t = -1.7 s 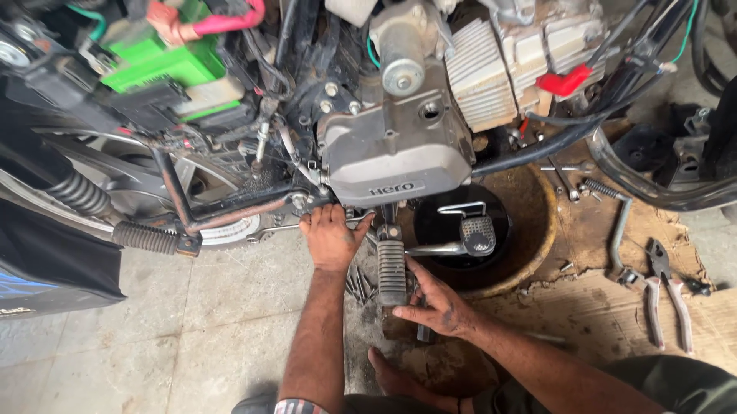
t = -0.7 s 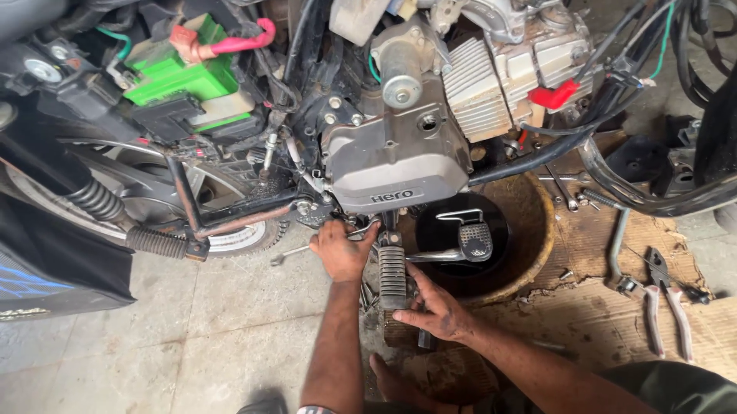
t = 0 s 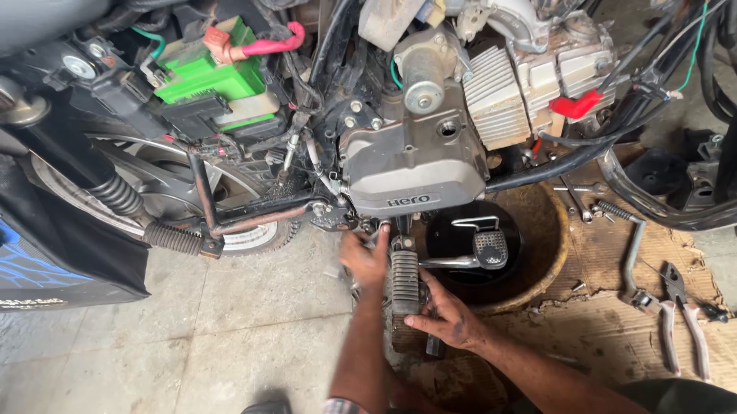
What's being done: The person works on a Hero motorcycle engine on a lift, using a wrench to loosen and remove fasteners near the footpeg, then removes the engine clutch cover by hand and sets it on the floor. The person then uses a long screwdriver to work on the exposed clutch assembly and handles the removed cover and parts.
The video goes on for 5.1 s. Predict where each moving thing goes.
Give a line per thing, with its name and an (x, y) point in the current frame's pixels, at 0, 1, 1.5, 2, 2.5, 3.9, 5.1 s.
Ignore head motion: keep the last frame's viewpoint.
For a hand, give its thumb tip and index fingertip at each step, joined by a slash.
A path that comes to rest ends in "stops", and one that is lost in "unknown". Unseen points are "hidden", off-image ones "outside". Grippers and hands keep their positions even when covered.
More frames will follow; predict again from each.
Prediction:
silver offset ring wrench: (362, 253) (327, 230) (331, 239) (363, 250) (343, 242) (330, 240) (330, 234)
left hand: (391, 229)/(368, 238) (386, 230)/(353, 221) (384, 229)/(355, 231) (387, 230)/(371, 245) (388, 232)/(360, 236) (387, 234)/(354, 227) (387, 230)/(356, 225)

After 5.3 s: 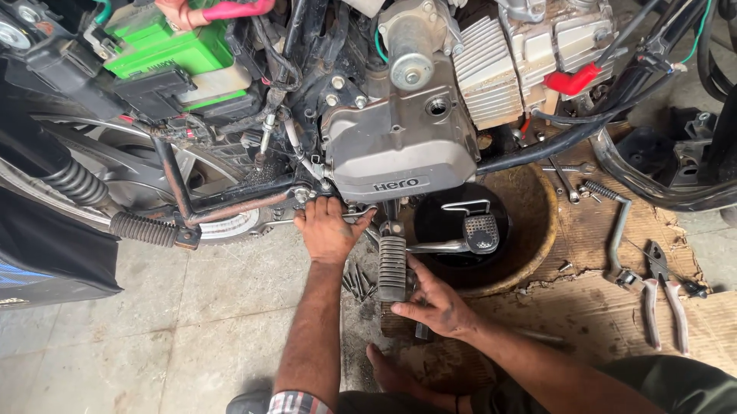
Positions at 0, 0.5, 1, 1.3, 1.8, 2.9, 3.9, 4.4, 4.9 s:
silver offset ring wrench: (313, 220) (349, 242) (310, 223) (344, 244) (310, 222) (335, 245) (321, 230) (353, 245) (311, 225)
left hand: (372, 214)/(337, 208) (373, 216)/(358, 229) (370, 216)/(335, 211) (373, 217)/(355, 230) (370, 216)/(334, 211) (369, 221)/(346, 234) (369, 216)/(339, 219) (375, 216)/(357, 231) (370, 216)/(338, 219)

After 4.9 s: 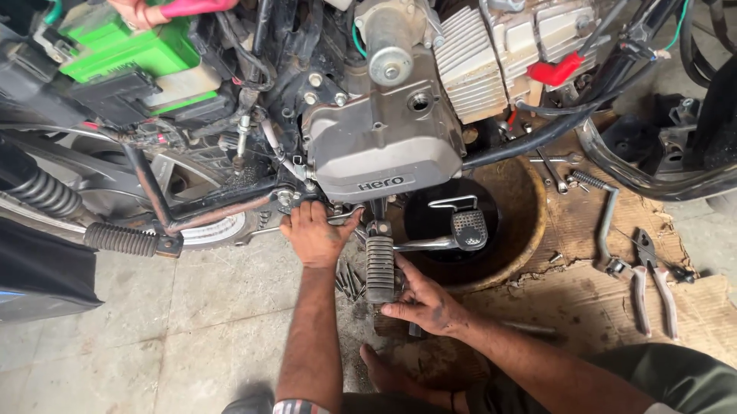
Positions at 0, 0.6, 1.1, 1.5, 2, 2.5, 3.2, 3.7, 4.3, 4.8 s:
silver offset ring wrench: (299, 223) (306, 224) (295, 219) (333, 235) (299, 225) (341, 242) (314, 237) (329, 243) (327, 280) (411, 304)
left hand: (359, 211)/(326, 216) (359, 214)/(329, 217) (358, 211)/(323, 207) (358, 213)/(343, 225) (359, 216)/(327, 214) (361, 215)/(349, 229) (362, 215)/(335, 223) (353, 220)/(340, 233) (323, 261)/(332, 278) (379, 279)/(391, 276)
right hand: (387, 308)/(392, 251) (386, 307)/(392, 252) (385, 307)/(390, 250) (386, 308)/(391, 252) (386, 308)/(391, 251) (387, 310)/(391, 253) (386, 310)/(390, 252) (385, 311)/(391, 253) (393, 309)/(398, 253) (418, 310)/(411, 291)

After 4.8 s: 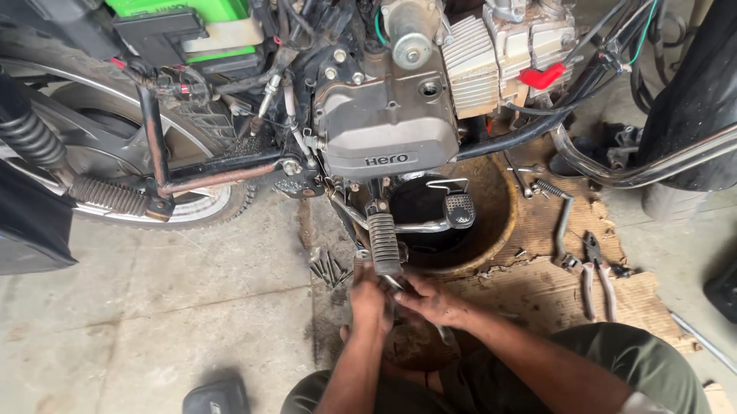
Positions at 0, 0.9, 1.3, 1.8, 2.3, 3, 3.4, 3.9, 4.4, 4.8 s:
silver offset ring wrench: (397, 286) (433, 204) (422, 214) (429, 196) (433, 213) (459, 207) (569, 283) (567, 339) (567, 339) hidden
grey Hero clutch cover: (388, 125) (388, 125) (388, 125) (388, 125) (388, 125) (388, 125) (388, 125) (390, 141) (386, 126) (389, 136)
left hand: (366, 266)/(378, 264) (371, 258)/(383, 246) (381, 265)/(386, 246) (383, 266)/(386, 246) (380, 261)/(386, 244) (383, 256)/(390, 240) (351, 240)/(348, 229) (325, 139)/(326, 145) (323, 135)/(322, 129) (328, 139)/(322, 128)
right hand: (400, 297)/(393, 281) (436, 213)/(431, 210) (422, 220)/(417, 219) (436, 200)/(433, 195) (439, 218)/(439, 211) (479, 217)/(489, 209) (577, 279)/(574, 278) (510, 187)/(509, 191) (441, 90)/(456, 119) (431, 94)/(435, 112)

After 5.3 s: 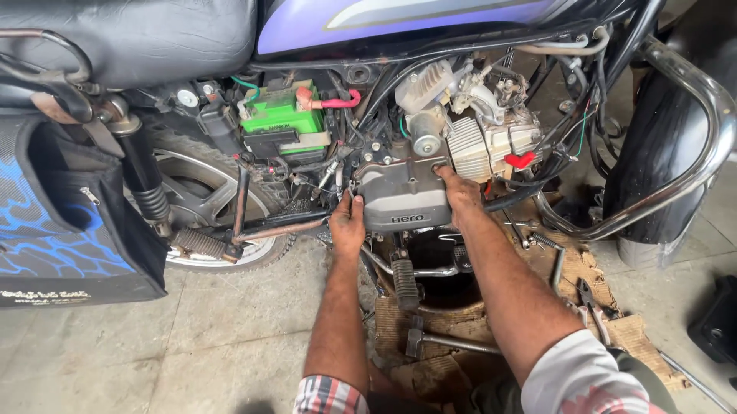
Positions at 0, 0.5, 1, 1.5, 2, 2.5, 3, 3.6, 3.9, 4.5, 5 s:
grey Hero clutch cover: (404, 195) (401, 200) (396, 198) (394, 197) (396, 199) (394, 203) (395, 201) (396, 206) (395, 208) (394, 207) (398, 202)
left hand: (358, 199)/(351, 189) (358, 207)/(350, 210) (353, 190)/(363, 203) (351, 195)/(364, 215) (350, 194)/(361, 212) (349, 195)/(359, 216) (349, 193)/(357, 221) (350, 199)/(354, 228) (348, 202)/(356, 230) (347, 202)/(354, 218) (350, 201)/(353, 217)
right hand: (438, 168)/(443, 179) (435, 167)/(438, 177) (431, 170)/(439, 181) (430, 169)/(434, 179) (429, 171)/(434, 182) (428, 174)/(434, 182) (428, 170)/(430, 177) (427, 175)/(433, 184) (428, 178)/(430, 184) (442, 198)/(451, 196) (444, 208)/(453, 196)

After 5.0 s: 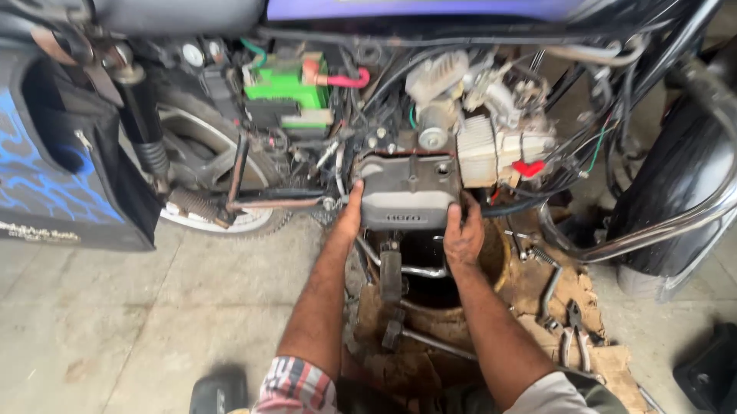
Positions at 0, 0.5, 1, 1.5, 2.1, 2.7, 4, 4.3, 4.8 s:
grey Hero clutch cover: (407, 193) (397, 195) (410, 190) (407, 191) (408, 194) (409, 197) (406, 227) (397, 252) (370, 297)
left hand: (358, 186)/(360, 202) (349, 190)/(354, 205) (353, 185)/(355, 196) (353, 187)/(353, 194) (354, 189)/(352, 206) (353, 192)/(350, 200) (342, 240)/(340, 226) (333, 265)/(342, 242) (310, 277)/(341, 254)
right hand: (453, 206)/(465, 194) (444, 208)/(455, 189) (437, 210)/(459, 190) (439, 211)/(467, 193) (441, 213)/(466, 197) (446, 215)/(466, 200) (462, 258)/(470, 213) (452, 283)/(466, 231) (396, 369)/(421, 315)

